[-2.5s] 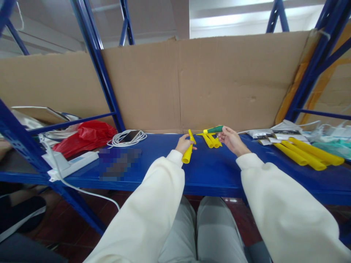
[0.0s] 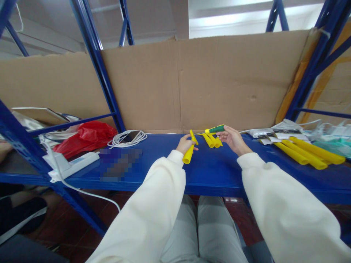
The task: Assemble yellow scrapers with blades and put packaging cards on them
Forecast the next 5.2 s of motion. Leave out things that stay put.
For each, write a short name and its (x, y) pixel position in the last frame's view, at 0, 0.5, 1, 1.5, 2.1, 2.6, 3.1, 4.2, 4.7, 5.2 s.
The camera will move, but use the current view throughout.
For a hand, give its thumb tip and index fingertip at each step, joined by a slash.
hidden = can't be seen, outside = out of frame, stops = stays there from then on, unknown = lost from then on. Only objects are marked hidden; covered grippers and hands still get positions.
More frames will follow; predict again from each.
green and yellow screwdriver: (214, 129) (214, 130) (215, 132) (215, 133) (215, 136) (211, 145) (222, 149) stops
black and white packaging card: hidden hidden hidden hidden hidden (226, 135) (226, 135) (226, 135) (227, 132) (231, 121)
right hand: (220, 124)/(222, 129) (220, 123)/(223, 131) (221, 123)/(223, 131) (221, 124)/(223, 133) (220, 130)/(220, 133) (214, 141)/(215, 143) (226, 144)/(228, 149) (229, 135)/(228, 132) (231, 135)/(236, 133) (231, 125)/(233, 124)

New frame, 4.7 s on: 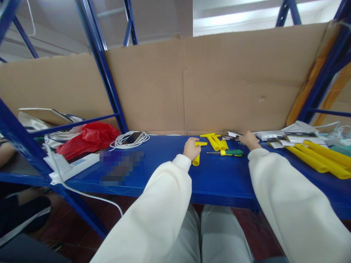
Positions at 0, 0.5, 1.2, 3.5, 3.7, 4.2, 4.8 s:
yellow scraper: (197, 153) (197, 153) (195, 154) (206, 147) (209, 152) (215, 156) (219, 157)
black and white packaging card: (233, 134) (238, 123) (220, 124) (202, 138) (202, 137) (206, 135) (205, 139)
left hand: (197, 146)/(201, 140) (195, 145)/(199, 139) (200, 152)/(197, 150) unknown
right hand: (237, 137)/(242, 135) (237, 126)/(240, 126) (221, 129)/(231, 128) (208, 142)/(213, 139) (208, 141)/(214, 139) (210, 138)/(217, 137) (212, 139)/(217, 137)

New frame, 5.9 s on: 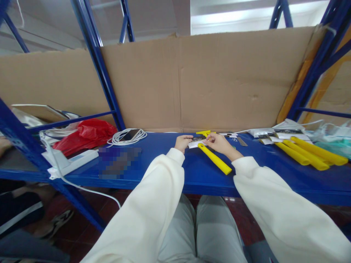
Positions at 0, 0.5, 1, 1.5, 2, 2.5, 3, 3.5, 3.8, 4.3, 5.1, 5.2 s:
yellow scraper: (213, 158) (214, 157) (214, 155) (263, 138) (304, 144) stops
black and white packaging card: (197, 142) (196, 142) (197, 139) (251, 116) (295, 128) (288, 129) stops
yellow scraper: (206, 134) (206, 134) (206, 134) (206, 134) (206, 134) (206, 134) (206, 134) (205, 138) (203, 138) (194, 143) (188, 146) (189, 146)
left hand: (193, 140)/(195, 136) (192, 140)/(194, 136) (191, 134)/(191, 132) (190, 135)/(187, 132) (191, 138)/(189, 134) (191, 138)/(189, 134) (191, 139)/(190, 135) (191, 139)/(191, 135) (192, 139)/(192, 136) (195, 141)/(198, 140) (192, 140)/(189, 134) (194, 140)/(191, 134)
right hand: (203, 141)/(206, 142) (201, 149)/(199, 147) (203, 149)/(196, 147) (251, 129)/(247, 125) (295, 138)/(288, 136) (283, 136)/(279, 137) (214, 139)/(211, 140) (209, 143)/(204, 139) (206, 139)/(202, 136) (197, 144)/(194, 144) (191, 150)/(189, 152) (196, 142)/(193, 142)

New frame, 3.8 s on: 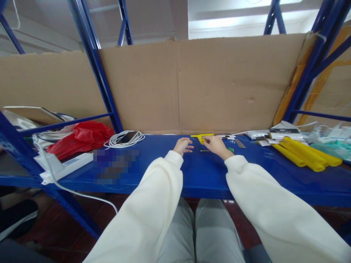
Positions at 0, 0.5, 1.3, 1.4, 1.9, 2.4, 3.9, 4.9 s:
yellow scraper: (201, 140) (192, 146) (186, 148) (187, 149) (192, 150) (188, 147) (188, 150) (188, 151)
metal scraper blade: (240, 144) (240, 144) (240, 144) (240, 144) (240, 144) (240, 144) (239, 142) (200, 140)
left hand: (190, 141)/(191, 138) (193, 143)/(196, 142) (191, 142)/(187, 136) (192, 143)/(190, 136) (198, 150)/(201, 143) (193, 148)/(200, 141) stops
right hand: (205, 141)/(200, 138) (195, 147)/(192, 146) (190, 152)/(188, 154) (195, 145)/(191, 144) (207, 141)/(203, 144) (201, 141)/(199, 143) (236, 143)/(243, 143) (203, 142)/(205, 146)

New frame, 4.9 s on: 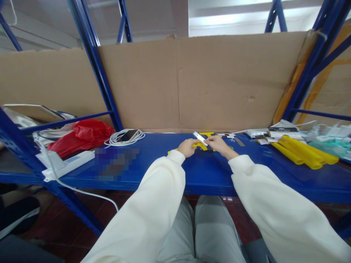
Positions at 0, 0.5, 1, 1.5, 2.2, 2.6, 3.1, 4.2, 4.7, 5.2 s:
metal scraper blade: (200, 138) (203, 140) (204, 142) (208, 146) (207, 142) (207, 141) (207, 142) (206, 142) (207, 143) hidden
yellow blade clamp plate: (218, 141) (218, 141) (218, 141) (218, 141) (218, 141) (218, 141) (218, 141) (228, 135) (219, 135) (203, 140)
left hand: (195, 147)/(201, 142) (194, 146)/(199, 139) (196, 147)/(203, 141) (200, 148)/(206, 144) (199, 146)/(205, 142) (197, 146)/(202, 141) (198, 146)/(203, 141) (198, 147)/(203, 141) (198, 148)/(202, 138) (199, 148)/(199, 134)
right hand: (203, 140)/(205, 145) (202, 143)/(207, 147) (201, 146)/(207, 145) (202, 138)/(208, 142) (206, 135)/(210, 138) (223, 140)/(222, 141) (217, 144)/(219, 143) (231, 128)/(230, 129) (215, 134)/(214, 133) (201, 137)/(204, 142)

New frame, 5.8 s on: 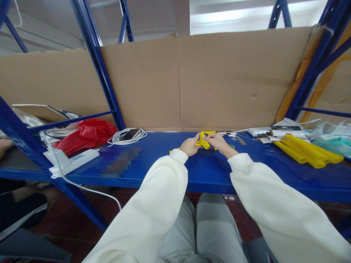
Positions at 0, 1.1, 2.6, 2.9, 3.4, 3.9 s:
left hand: (200, 147)/(199, 133) (200, 145)/(203, 140) (202, 149)/(204, 143) (202, 149)/(204, 142) (202, 149)/(205, 143) (201, 150)/(204, 145)
right hand: (200, 136)/(206, 142) (205, 135)/(207, 136) (235, 143)/(231, 140) (235, 143)/(231, 140) (234, 142)/(230, 141) (231, 141)/(231, 141)

